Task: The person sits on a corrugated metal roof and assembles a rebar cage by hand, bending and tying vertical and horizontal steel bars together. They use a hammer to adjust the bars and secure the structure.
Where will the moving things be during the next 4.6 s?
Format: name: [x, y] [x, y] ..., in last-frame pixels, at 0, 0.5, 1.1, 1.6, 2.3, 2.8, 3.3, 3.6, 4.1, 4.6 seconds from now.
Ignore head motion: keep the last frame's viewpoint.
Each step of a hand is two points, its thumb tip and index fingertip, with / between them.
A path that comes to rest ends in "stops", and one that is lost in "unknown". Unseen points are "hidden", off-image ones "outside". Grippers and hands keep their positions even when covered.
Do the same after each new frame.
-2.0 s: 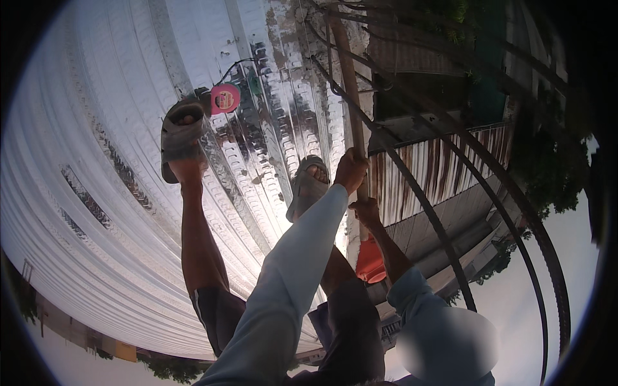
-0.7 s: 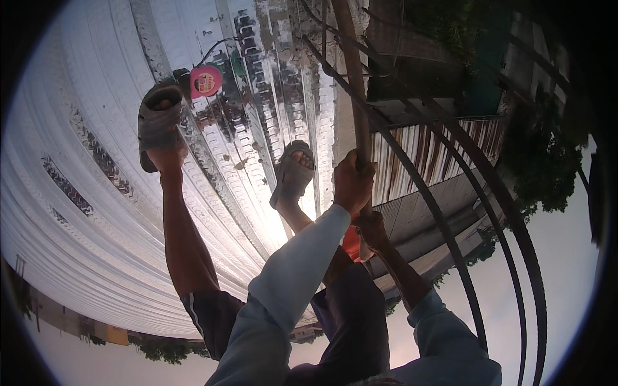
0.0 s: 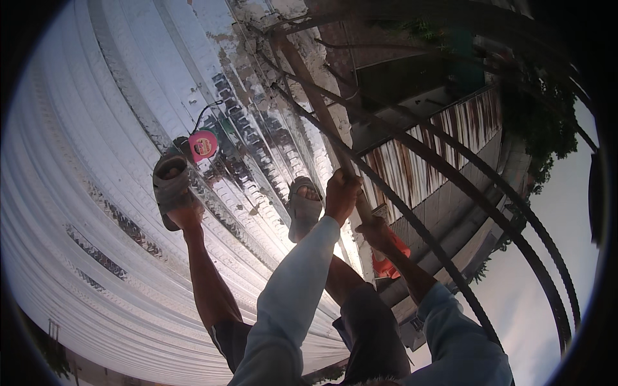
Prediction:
rusty steel rebar bending bar: [328, 124] [334, 135] [343, 133] [358, 187] [353, 252] [347, 209] [330, 191] [322, 186] [313, 139] [331, 182]
left hand: [360, 178]/[356, 176] [298, 190]/[298, 181] [296, 219]/[297, 212] [288, 260]/[288, 254] [119, 256]/[117, 249] [266, 262]/[264, 252] [333, 225]/[320, 214] [339, 213]/[322, 202] [412, 261]/[401, 244] [514, 339]/[518, 325]
right hand: [358, 228]/[363, 229] [357, 219]/[362, 217] [367, 230]/[369, 229] [383, 283]/[388, 280] [355, 330]/[353, 330] [356, 286]/[355, 286] [334, 262]/[338, 261] [332, 260]/[336, 258] [338, 255]/[342, 252] [353, 271]/[356, 269]

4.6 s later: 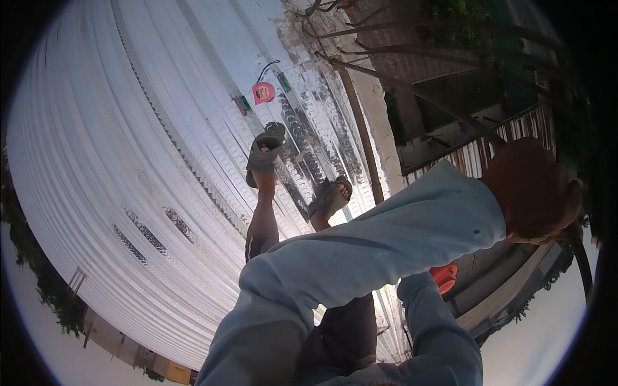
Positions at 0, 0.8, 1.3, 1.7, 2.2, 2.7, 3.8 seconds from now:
rusty steel rebar bending bar: [364, 135] [363, 121] [387, 198] [383, 168] [364, 148] [369, 148] [398, 267]
left hand: [555, 226]/[551, 195] [571, 103]/[565, 74] unknown
right hand: [384, 226]/[387, 226] [385, 223]/[387, 224] [383, 224]/[386, 225] [388, 225]/[393, 227] [375, 225]/[379, 225] [377, 231]/[382, 229] [378, 317]/[385, 317]

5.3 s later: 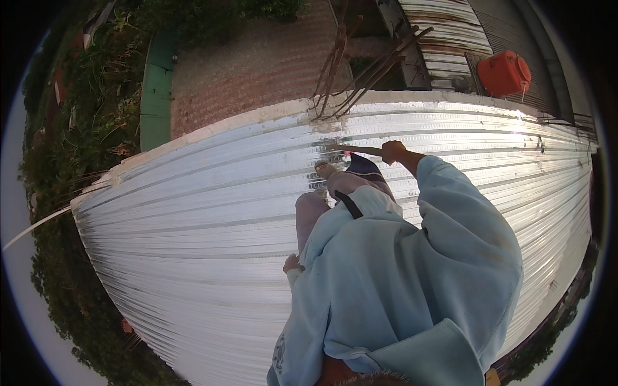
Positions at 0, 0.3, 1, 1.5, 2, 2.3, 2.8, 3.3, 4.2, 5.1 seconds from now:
rusty steel rebar bending bar: [367, 151] [367, 178] [373, 243] [351, 233] [321, 201] [300, 200] [297, 192] [321, 226] [303, 228] [304, 201]
left hand: [294, 253]/[295, 251] [259, 232]/[261, 230] [259, 227]/[260, 225] [216, 154]/[218, 152] [279, 40]/[287, 47] outside/[365, 13] [406, 16]/[404, 16] [402, 26]/[400, 34] [307, 125]/[296, 130] outside
right hand: [391, 162]/[389, 157] [378, 202]/[381, 199] [377, 265]/[379, 261] [348, 248]/[352, 246] [306, 223]/[308, 227] [280, 215]/[282, 220] [276, 206]/[276, 212] [301, 238]/[302, 244] [285, 250]/[287, 255] [282, 217]/[284, 223]

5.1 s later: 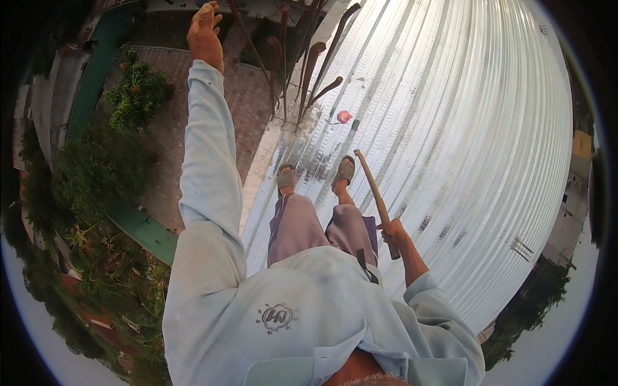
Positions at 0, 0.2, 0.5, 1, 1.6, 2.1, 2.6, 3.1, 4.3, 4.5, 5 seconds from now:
rusty steel rebar bending bar: [378, 198] [370, 201] [354, 199] [352, 184] [315, 160] [305, 151] [303, 151] [297, 154] [302, 144] stops
left hand: [206, 10]/[213, 3] outside outside [254, 142]/[249, 145] [300, 181]/[297, 191] [293, 189]/[301, 192] [292, 186]/[298, 187] [283, 195]/[293, 201] [288, 172]/[300, 187] stops
right hand: [378, 227]/[383, 229] [371, 230]/[376, 233] [364, 227]/[370, 228] [354, 223]/[359, 224] [306, 194]/[309, 201] [296, 194]/[299, 198] [293, 192]/[297, 196] [285, 187]/[288, 192] [284, 177]/[285, 183] [281, 176]/[282, 183] [294, 162]/[294, 170]

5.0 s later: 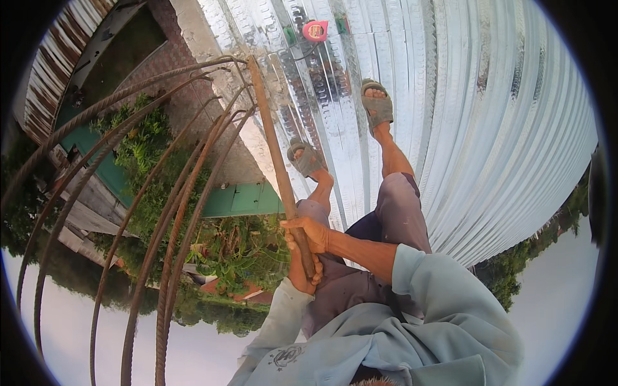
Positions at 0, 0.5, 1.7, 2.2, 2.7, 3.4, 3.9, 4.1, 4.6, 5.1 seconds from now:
rusty steel rebar bending bar: [278, 162] [278, 154] [303, 130] [301, 143] [315, 141] [303, 148] [302, 143] [303, 139] [322, 135] [310, 160]
left hand: [287, 242]/[313, 252] [282, 240]/[304, 254] [361, 211]/[363, 208] [309, 188]/[323, 181] [245, 129]/[252, 122] [239, 113]/[243, 104] [241, 112]/[245, 103] [240, 110]/[245, 100] [239, 114]/[250, 97] [218, 176]/[204, 167]
right hand: [281, 221]/[290, 230] [271, 226]/[279, 231] [302, 148]/[314, 147] [301, 155]/[310, 145] [333, 168]/[338, 168] [334, 171]/[338, 171] [337, 160]/[343, 159] [343, 161]/[348, 159] [348, 158]/[352, 159] [335, 180]/[341, 177]

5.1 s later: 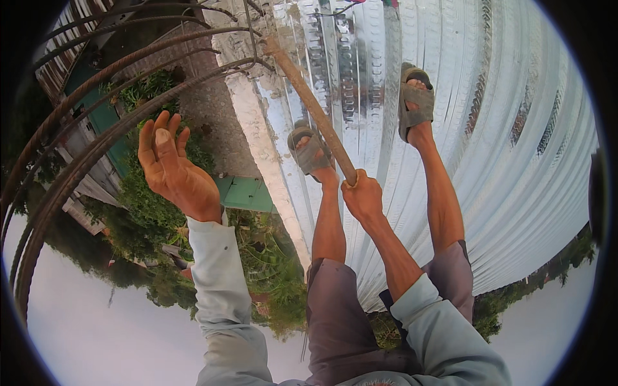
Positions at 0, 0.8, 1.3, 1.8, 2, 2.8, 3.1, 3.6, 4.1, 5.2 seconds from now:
rusty steel rebar bending bar: [323, 124] [337, 238] [423, 185] [544, 62] [502, 28] outside hidden hidden hidden hidden
right hand: [347, 183]/[355, 180] [335, 196]/[344, 187] [381, 171]/[390, 163] [462, 114]/[464, 102] [474, 69]/[476, 60] [457, 53]/[455, 48] [512, 143]/[504, 128] unknown

